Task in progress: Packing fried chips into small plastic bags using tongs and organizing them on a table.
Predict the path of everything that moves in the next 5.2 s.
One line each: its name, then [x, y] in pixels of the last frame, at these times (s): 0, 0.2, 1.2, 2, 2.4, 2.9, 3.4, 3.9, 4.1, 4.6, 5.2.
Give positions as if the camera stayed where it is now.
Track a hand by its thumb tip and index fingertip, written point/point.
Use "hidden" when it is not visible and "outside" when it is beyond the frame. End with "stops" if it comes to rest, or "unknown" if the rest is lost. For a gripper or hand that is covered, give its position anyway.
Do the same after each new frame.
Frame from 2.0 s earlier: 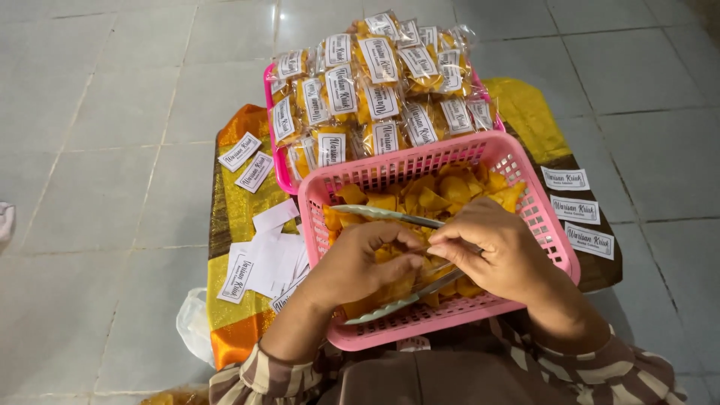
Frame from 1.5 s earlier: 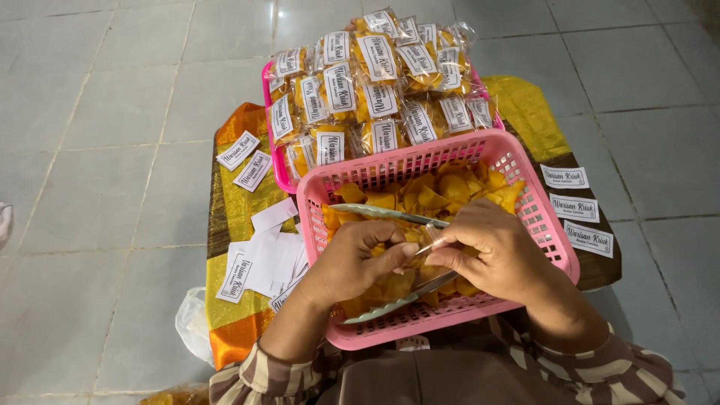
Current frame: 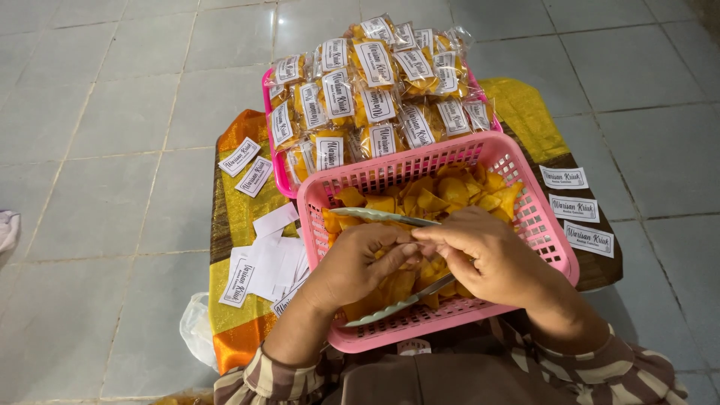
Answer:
small clear plastic bag: [416, 242] [419, 250] [432, 220] [419, 222] [424, 237] [418, 255] [414, 236] [419, 245] [422, 231] stops
left hand: [413, 249]/[418, 254] [415, 259]/[416, 254] [408, 247]/[407, 244] [403, 247]/[422, 215] [412, 257]/[428, 221] [417, 250]/[419, 244] [407, 242]/[409, 236] [417, 250]/[416, 241] [416, 252]/[419, 237] [413, 250]/[418, 235] [409, 243]/[422, 227]
right hand: [441, 242]/[415, 239] [438, 247]/[432, 250] [450, 224]/[454, 218] [428, 237]/[428, 198] [438, 235]/[432, 213] [428, 241]/[430, 236] [420, 253]/[418, 235] [428, 247]/[429, 247] [432, 238]/[434, 241] [434, 236]/[435, 240] [433, 238]/[429, 238]

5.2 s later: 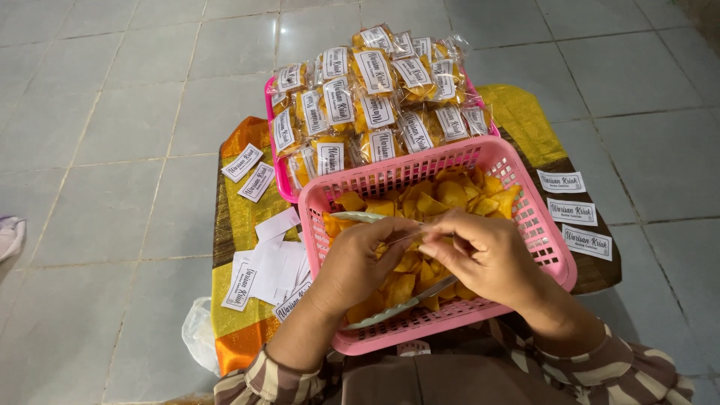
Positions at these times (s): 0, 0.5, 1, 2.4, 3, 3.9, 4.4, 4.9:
small clear plastic bag: [423, 231] [432, 224] [422, 222] [374, 273] [371, 274] [371, 276] [362, 270] [367, 276]
left hand: [407, 245]/[420, 229] [400, 237]/[406, 224] [397, 232]/[404, 223] [349, 252]/[367, 223] [345, 250]/[366, 225] [345, 255]/[364, 227] [340, 259]/[355, 226] [338, 258]/[350, 225]
right hand: [431, 241]/[426, 240] [433, 240]/[424, 238] [441, 241]/[419, 228] [368, 359]/[352, 275] [368, 359]/[350, 275] [369, 359]/[352, 273] [373, 349]/[351, 277] [373, 360]/[351, 278]

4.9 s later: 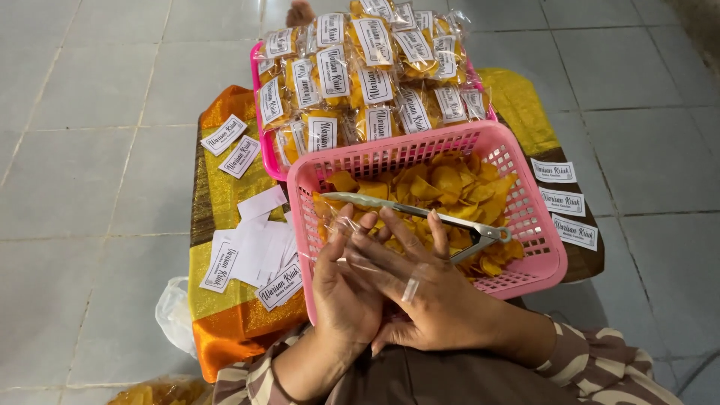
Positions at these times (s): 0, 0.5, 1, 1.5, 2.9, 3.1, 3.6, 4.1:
small clear plastic bag: [366, 259] [367, 262] [362, 253] [361, 243] [366, 258] [370, 261] [363, 259] [360, 261]
left hand: [337, 240]/[349, 207] [354, 242]/[354, 208] [393, 247]/[395, 216] [388, 244]/[393, 215] [347, 244]/[351, 212] [344, 241]/[349, 211] [365, 242]/[363, 211] [344, 237]/[348, 211]
right hand: [370, 345]/[351, 260] [368, 349]/[350, 263] [367, 322]/[356, 250] [366, 316]/[357, 246] [372, 334]/[352, 264] [370, 349]/[358, 257] stops

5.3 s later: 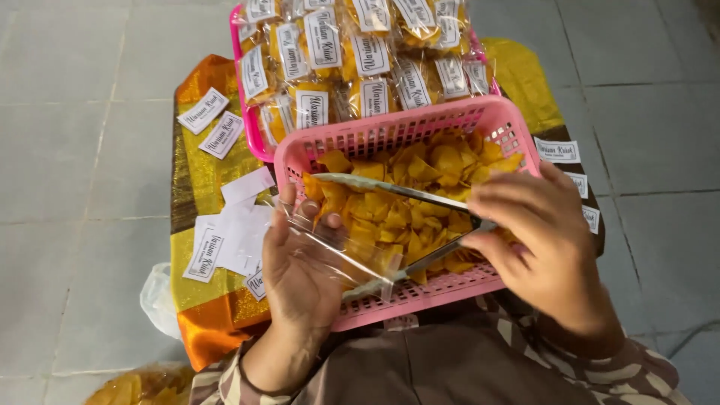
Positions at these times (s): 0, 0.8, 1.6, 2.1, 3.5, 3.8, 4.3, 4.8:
metal tongs with mint-green tips: [439, 225] [513, 187] [489, 201] [535, 199] [521, 213] [521, 205] [519, 196] [535, 173]
small clear plastic bag: [335, 250] [302, 280] [315, 244] [311, 238] [346, 274] [356, 261] [382, 250] [389, 254]
left hand: [276, 218]/[291, 187] [208, 238]/[246, 190] [238, 213]/[270, 177] [236, 215]/[263, 185] [304, 223]/[360, 192] [350, 232]/[361, 233] [386, 240]/[373, 201] [382, 241]/[391, 213]
right hand: [456, 244]/[466, 211] [533, 207]/[541, 161] [516, 200]/[507, 181] [581, 208]/[590, 176] [566, 230]/[566, 189] [570, 227]/[568, 184] [557, 213]/[552, 181] [578, 209]/[595, 160]

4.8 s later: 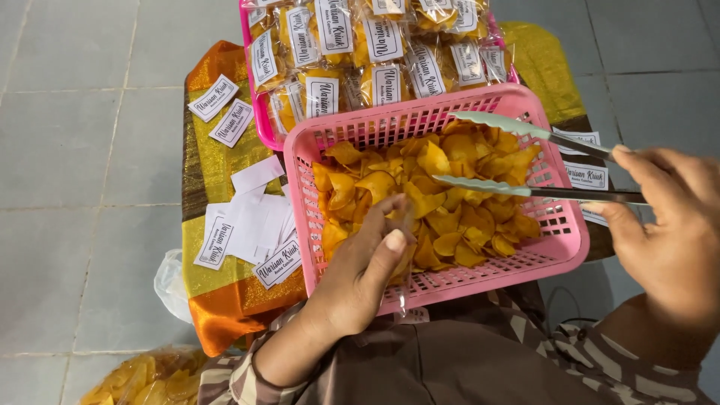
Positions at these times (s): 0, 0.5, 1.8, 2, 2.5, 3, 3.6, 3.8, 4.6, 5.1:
metal tongs with mint-green tips: [557, 166] [552, 203] [526, 184] [521, 179] [533, 165] [551, 178] [545, 194] [560, 196] [615, 254] [565, 240]
small clear plastic bag: [403, 247] [439, 242] [340, 194] [343, 207] [345, 195] [350, 193] [332, 204] [333, 202] [336, 214] [341, 203]
large yellow fried chip: hidden hidden hidden hidden hidden hidden [472, 191] [482, 192] [415, 255] [400, 222]
left hand: [396, 234]/[405, 206] [408, 244]/[424, 222] [312, 196]/[308, 184] [309, 193]/[305, 180] [329, 201]/[312, 169] [318, 196]/[312, 184] [342, 206]/[329, 180] [345, 205]/[335, 180] [337, 200]/[327, 195] [325, 196]/[333, 177]
right hand: [602, 205]/[624, 153] [605, 224]/[602, 187] [557, 188]/[563, 174] [554, 178]/[559, 171] [563, 175]/[581, 152] [603, 206]/[616, 161] [584, 209]/[590, 178] [606, 215]/[616, 183] [652, 246]/[687, 242] [626, 229]/[667, 241]

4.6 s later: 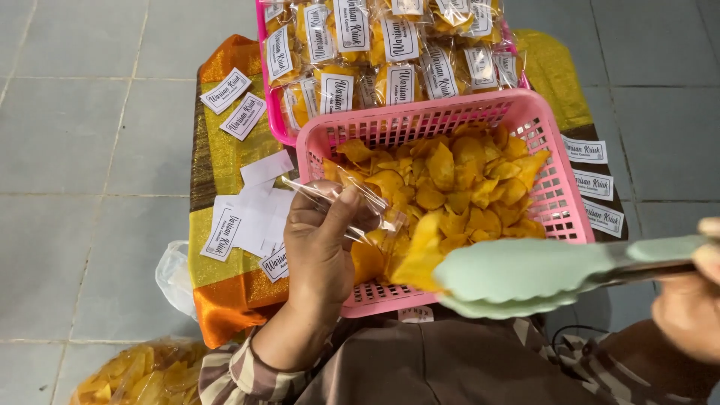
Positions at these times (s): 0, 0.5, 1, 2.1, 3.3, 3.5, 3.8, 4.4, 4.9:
metal tongs with mint-green tips: [619, 261] [573, 245] [569, 241] [563, 203] [513, 201] [463, 200] [443, 200] [434, 214] [511, 140]
small clear plastic bag: [347, 209] [351, 199] [340, 203] [329, 196] [290, 198] [297, 203] [307, 206] [313, 209] [312, 201]
large yellow fried chip: [421, 254] [411, 220] [411, 211] [409, 176] hidden hidden hidden hidden hidden
left hand: [349, 195]/[338, 190] [336, 191]/[345, 172] [336, 193]/[353, 160] [335, 198]/[323, 190] [314, 200]/[301, 199] [314, 201]/[303, 198] [321, 199]/[307, 195] [330, 192]/[313, 195] [322, 188]/[308, 194]
right hand: [657, 254]/[692, 251] [634, 236]/[677, 249] [629, 226]/[664, 248] [600, 224]/[626, 183] [542, 217]/[548, 183] [494, 215]/[487, 180] [477, 222]/[452, 162] [417, 257]/[410, 171] [474, 165]/[461, 126]

